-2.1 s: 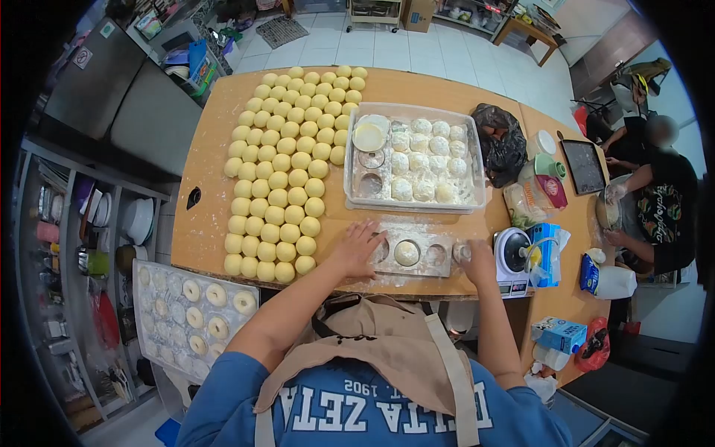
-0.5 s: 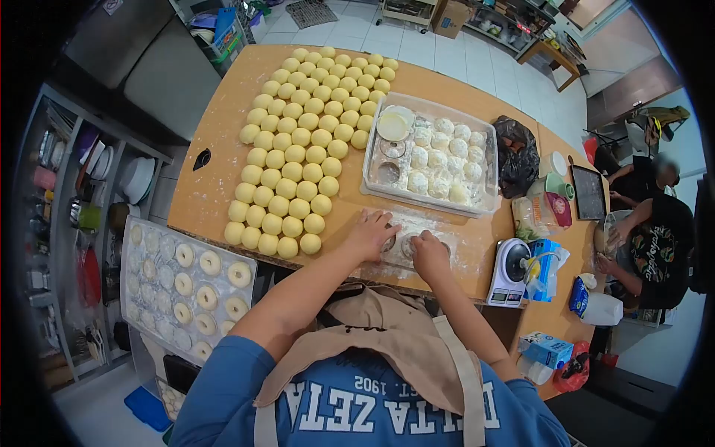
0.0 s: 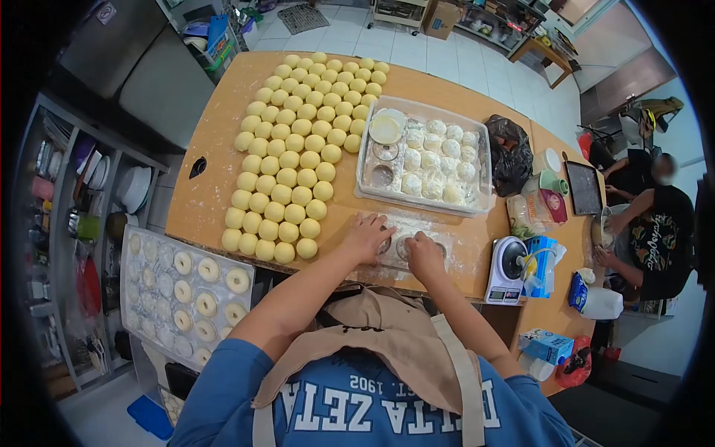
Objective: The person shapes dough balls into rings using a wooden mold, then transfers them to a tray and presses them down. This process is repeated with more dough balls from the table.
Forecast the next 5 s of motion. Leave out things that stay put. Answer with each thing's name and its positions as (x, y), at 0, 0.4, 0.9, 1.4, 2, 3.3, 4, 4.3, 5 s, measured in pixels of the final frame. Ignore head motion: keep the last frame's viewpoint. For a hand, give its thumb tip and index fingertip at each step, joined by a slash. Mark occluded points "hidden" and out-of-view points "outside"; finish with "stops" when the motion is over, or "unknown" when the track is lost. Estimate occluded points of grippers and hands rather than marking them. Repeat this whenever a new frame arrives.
small round dough press: (407, 246) (407, 246) (406, 247) (408, 245) (408, 246) (409, 247) (419, 234) (412, 245) (406, 248)
right hand: (413, 253)/(411, 247) (413, 255)/(411, 244) (412, 254)/(408, 247) (415, 250)/(413, 243) (415, 254)/(410, 246) (417, 258)/(413, 248) (423, 242)/(422, 231) (418, 251)/(414, 243) (414, 253)/(408, 245)

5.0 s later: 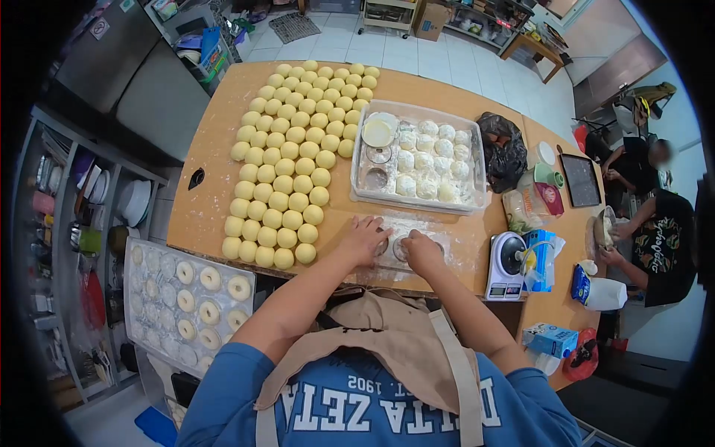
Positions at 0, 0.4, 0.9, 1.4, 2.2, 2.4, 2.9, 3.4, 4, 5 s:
clear three-hole mold plate: (406, 248) (405, 248) (405, 249) (404, 247) (406, 248) (405, 247) (409, 247) (358, 225) (375, 243) (406, 250)
small round dough press: (403, 248) (411, 247) (404, 248) (424, 235) (465, 245) stops
floured dough piece: (402, 249) (402, 249) (402, 249) (402, 249) (406, 248) (405, 247) (407, 249) (405, 249) (450, 239) (435, 212)
left hand: (371, 266)/(391, 230) (370, 266)/(391, 230) (371, 267)/(390, 231) (372, 268)/(391, 232) (373, 267)/(391, 230) (373, 267)/(391, 230) (375, 270)/(386, 232) (342, 278)/(320, 235) (353, 285)/(342, 246) (430, 222)/(423, 205)
right hand: (411, 253)/(405, 246) (419, 254)/(414, 244) (409, 254)/(404, 249) (437, 243)/(434, 234) (414, 254)/(414, 247) (411, 253)/(411, 247) (467, 221)/(465, 213) (413, 249)/(411, 240) (451, 243)/(458, 228) (431, 220)/(446, 206)

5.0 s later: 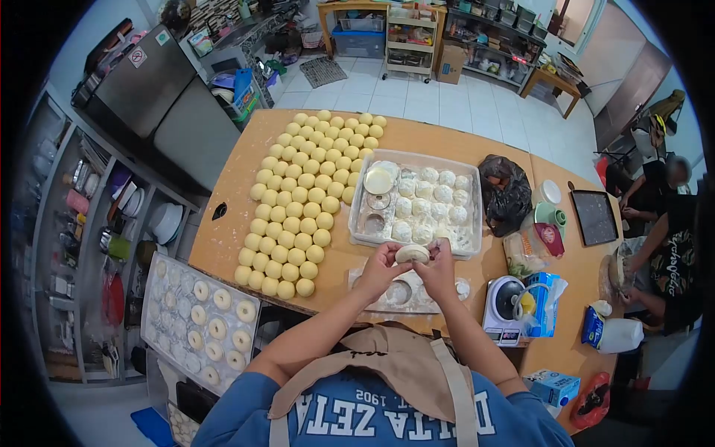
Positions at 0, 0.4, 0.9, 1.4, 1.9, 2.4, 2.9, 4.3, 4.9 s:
floured dough piece: (412, 255) (414, 250) (410, 265) (410, 266) (407, 268) (340, 284) (196, 321) (177, 362) (186, 363)
left hand: (410, 265)/(405, 249) (407, 259)/(398, 241) (388, 247)/(406, 241) (384, 251)/(409, 235) (378, 256)/(406, 242) (300, 268)/(343, 246) (180, 323)/(209, 297) (166, 364)/(176, 356) (179, 367)/(189, 362)
right hand: (412, 263)/(428, 249) (414, 258)/(433, 248) (408, 260)/(436, 228) (415, 262)/(437, 224) (411, 257)/(438, 218) (347, 276)/(354, 228) (199, 305)/(186, 275) (168, 349)/(175, 352) (178, 354)/(185, 350)

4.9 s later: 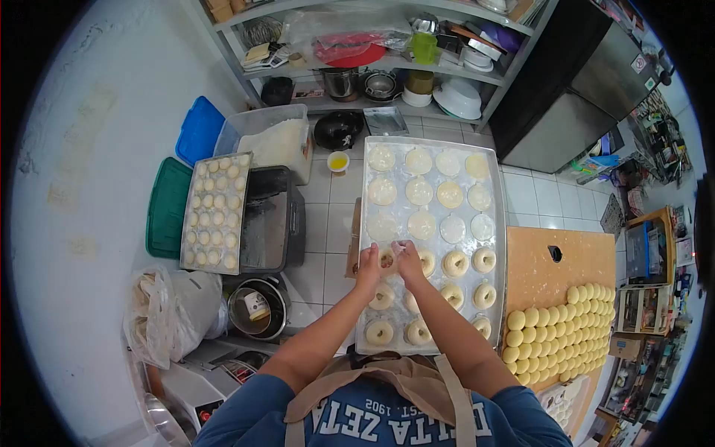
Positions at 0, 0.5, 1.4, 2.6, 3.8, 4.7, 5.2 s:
floured dough piece: (387, 260) (383, 259) (384, 255) (383, 258) (387, 259) (491, 290) (491, 290)
left hand: (372, 244)/(377, 248) (384, 262)/(376, 246) (377, 273)/(383, 261) (376, 278)/(381, 240) (399, 293)/(386, 251) (475, 367)/(494, 338) (502, 419)/(525, 399)
right hand: (393, 242)/(397, 244) (398, 261)/(397, 245) (391, 271)/(387, 261) (390, 269)/(384, 260) (458, 279)/(464, 262) (546, 431)/(553, 430) (565, 415)/(567, 413)

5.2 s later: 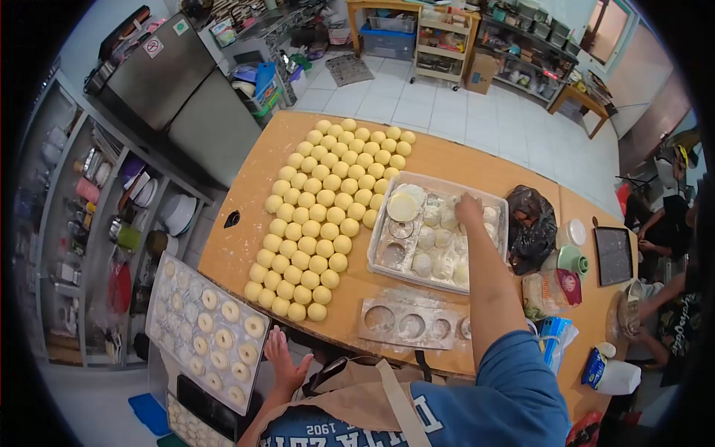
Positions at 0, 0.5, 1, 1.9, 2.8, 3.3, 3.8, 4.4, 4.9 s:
small round dough press: (467, 329) (467, 329) (467, 329) (450, 330) (403, 326) (418, 316) (404, 325) (405, 324) (412, 326)
floured dough piece: (457, 203) (454, 207) (427, 314) (411, 322) stops
left hand: (311, 356)/(281, 332) (357, 343)/(351, 313) (377, 337)/(397, 306) (383, 336)/(404, 306) unknown
right hand: (459, 206)/(462, 201) (455, 212)/(458, 196) (426, 320)/(424, 306) (456, 334)/(460, 324) (418, 330)/(415, 326) (432, 322)/(428, 311) (418, 331)/(412, 322) (416, 330)/(412, 322) (425, 330)/(418, 319)

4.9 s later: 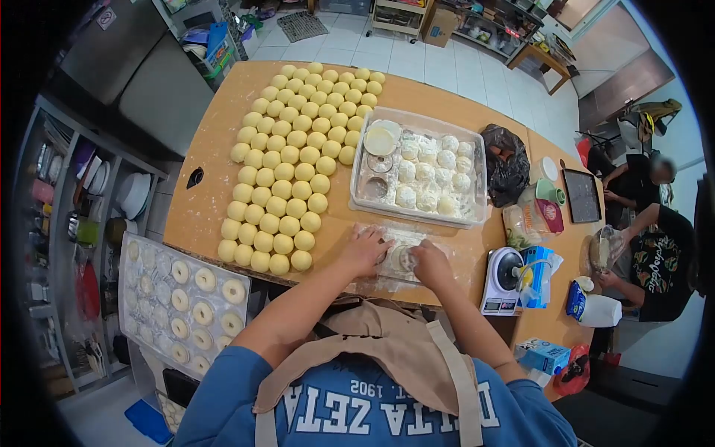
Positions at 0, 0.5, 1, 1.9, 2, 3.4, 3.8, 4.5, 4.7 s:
clear three-hole mold plate: (402, 259) (403, 258) (400, 259) (403, 259) (403, 259) (405, 258) (407, 257) (360, 237) (364, 245)
small round dough press: (409, 258) (402, 258) (414, 247) (402, 259) (402, 258) (467, 260) stops
left hand: (373, 278)/(394, 241) (373, 276)/(393, 241) (372, 274)/(391, 240) (373, 274)/(393, 240) (373, 274)/(393, 241) (375, 277)/(394, 240) (376, 278)/(389, 243) (339, 287)/(324, 248) (342, 292)/(330, 253)
right hand: (420, 264)/(411, 253) (412, 263)/(403, 255) (426, 254)/(418, 242) (411, 263)/(405, 259) (409, 263)/(404, 260) (412, 266)/(407, 247) (444, 248)/(441, 232) (413, 261)/(410, 253) (415, 266)/(415, 257)

